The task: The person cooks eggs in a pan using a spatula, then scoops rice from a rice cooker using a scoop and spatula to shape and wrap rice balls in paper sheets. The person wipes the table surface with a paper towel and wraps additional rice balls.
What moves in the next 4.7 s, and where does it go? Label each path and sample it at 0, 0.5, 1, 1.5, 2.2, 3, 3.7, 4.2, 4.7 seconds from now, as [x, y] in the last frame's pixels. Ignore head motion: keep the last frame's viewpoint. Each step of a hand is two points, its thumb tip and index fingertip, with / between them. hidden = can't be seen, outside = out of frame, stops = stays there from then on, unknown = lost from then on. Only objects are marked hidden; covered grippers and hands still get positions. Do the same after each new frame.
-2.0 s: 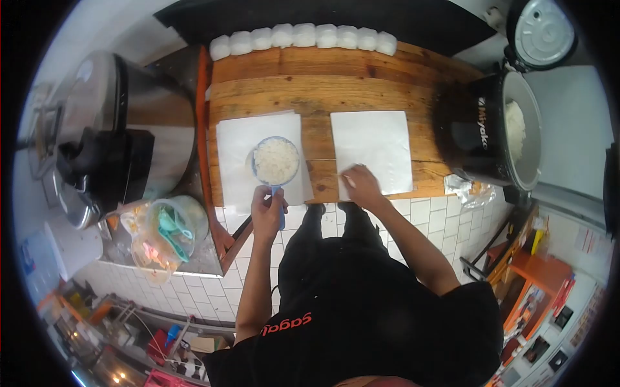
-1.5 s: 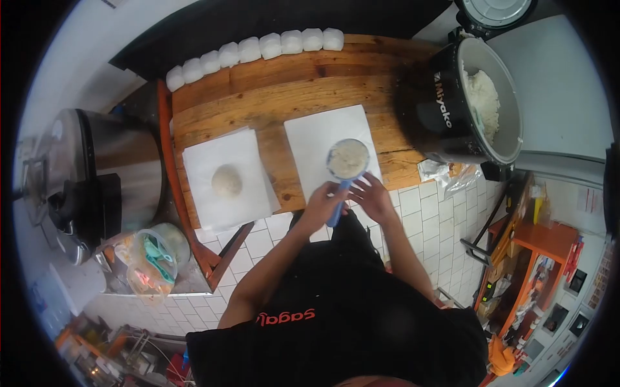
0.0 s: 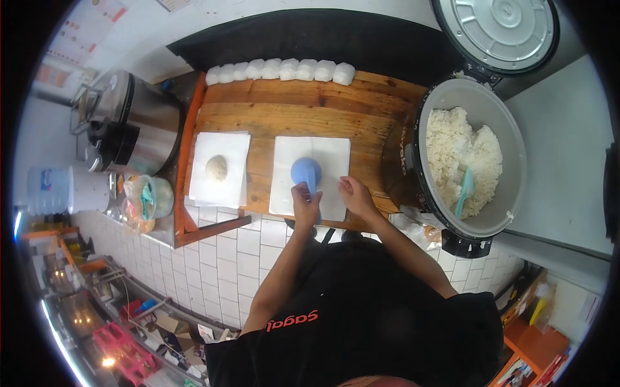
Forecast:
blue plastic rice scoop: [306, 175] [363, 169] [384, 184] stops
bunch of three wrapped rice balls: [325, 71] [325, 71] [325, 71] [327, 71] [318, 81] [289, 62] [286, 78] [261, 212] [155, 312]
pair of wrapped rice balls: [280, 69] [280, 69] [280, 69] [280, 69] [280, 69] [273, 71] [278, 76] [219, 187] [142, 327]
left hand: [321, 193]/[305, 184] [359, 184]/[352, 175] [319, 120]/[310, 118] [315, 71]/[318, 76] [311, 72]/[308, 79] [265, 67]/[261, 71] [264, 71]/[268, 70] [184, 206]/[198, 183] [141, 342]/[136, 328]
right hand: [341, 186]/[344, 178] [367, 213]/[373, 211] [336, 138]/[346, 133] [338, 66]/[351, 68] [323, 78]/[337, 78] [288, 52]/[295, 55] [294, 69]/[294, 68] [254, 189]/[250, 171] [143, 309]/[145, 306]

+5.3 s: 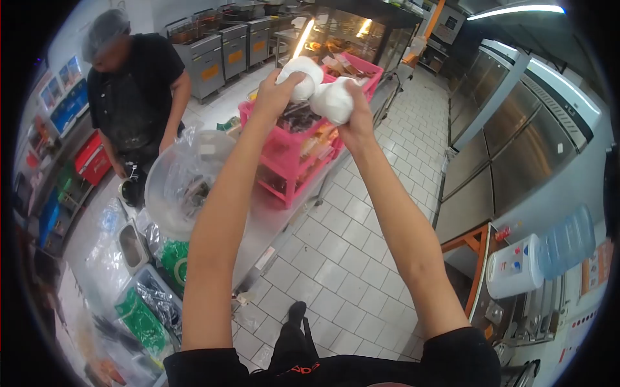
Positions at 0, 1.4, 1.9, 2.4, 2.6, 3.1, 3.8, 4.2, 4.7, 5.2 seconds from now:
left hand: [302, 80]/[295, 75] outside outside stops
right hand: [348, 86]/[339, 83] outside unknown

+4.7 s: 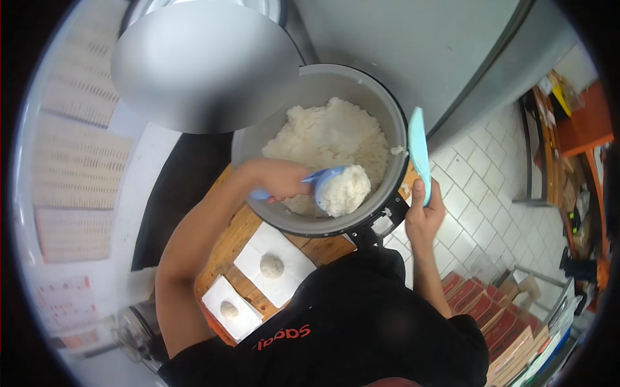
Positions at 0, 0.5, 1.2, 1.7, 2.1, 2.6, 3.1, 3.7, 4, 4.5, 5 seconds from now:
blue plastic rice scoop: [327, 186] [253, 159] [277, 151] [246, 122] [237, 149] [233, 284] [250, 289] stops
teal rice spatula: [419, 150] [287, 136] [293, 104] [291, 129] [281, 119] [331, 192] stops
white paper sheet wrapping a rice ball: [273, 265] [273, 265] [273, 265] [273, 265] [273, 265] [273, 265] [273, 265] [275, 267] [275, 267] [290, 267] [284, 265]
left hand: [315, 191]/[303, 194] [259, 179]/[254, 193] [283, 174]/[274, 187] [256, 147]/[257, 159] [244, 181]/[250, 191] [238, 299]/[241, 297] [266, 300]/[254, 298] [287, 293]/[285, 292] [281, 296]/[278, 294] [277, 286]/[278, 286] [268, 261]/[254, 256]
right hand: [420, 180]/[418, 174] [319, 185]/[300, 160] [337, 145]/[313, 119] [342, 181]/[329, 150] [320, 184]/[316, 150] [282, 277]/[279, 268] [316, 275]/[312, 266] [309, 265]/[306, 259] [312, 264]/[307, 262] [302, 246]/[306, 244] [293, 275]/[292, 273]

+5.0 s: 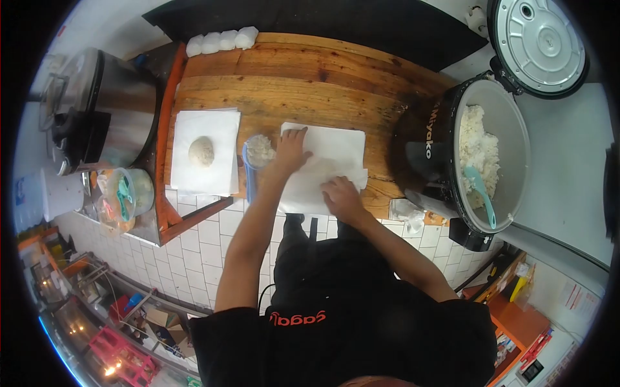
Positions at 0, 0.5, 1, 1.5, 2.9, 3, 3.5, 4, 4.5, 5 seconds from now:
blue plastic rice scoop: [256, 157] [256, 157] [256, 157] [256, 157] [256, 157] [256, 157] [256, 157] [255, 156] [319, 171] [303, 166]
white paper sheet wrapping a rice ball: [323, 171] [322, 172] [322, 179] [324, 174] [229, 151] [223, 127] [268, 35] stops
left hand: [309, 152]/[304, 134] [309, 172]/[311, 170] [303, 195]/[305, 187] [307, 184]/[306, 180] [220, 145]/[212, 133] [217, 148]/[203, 138] [192, 190]/[195, 182] [190, 184]/[190, 179] [185, 185]/[186, 183] [180, 193]/[181, 188]
right hand: [331, 191]/[331, 187] [338, 165]/[333, 160] [346, 187]/[342, 181] [343, 180]/[340, 173] [211, 161]/[212, 140] [208, 129]/[222, 113] [267, 35]/[281, 33] [247, 182]/[257, 174] [312, 188]/[306, 194] [225, 191]/[224, 190]

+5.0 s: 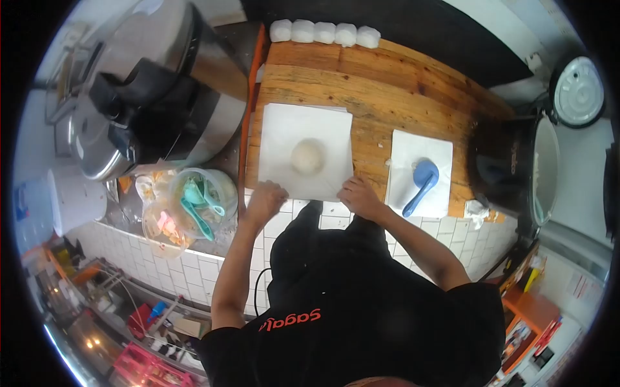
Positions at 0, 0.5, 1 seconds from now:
left hand: [285, 200]/[287, 195] [281, 162]/[266, 148] [291, 151]/[291, 145]
right hand: [342, 196]/[343, 196] [344, 157]/[346, 153] [318, 151]/[311, 133]

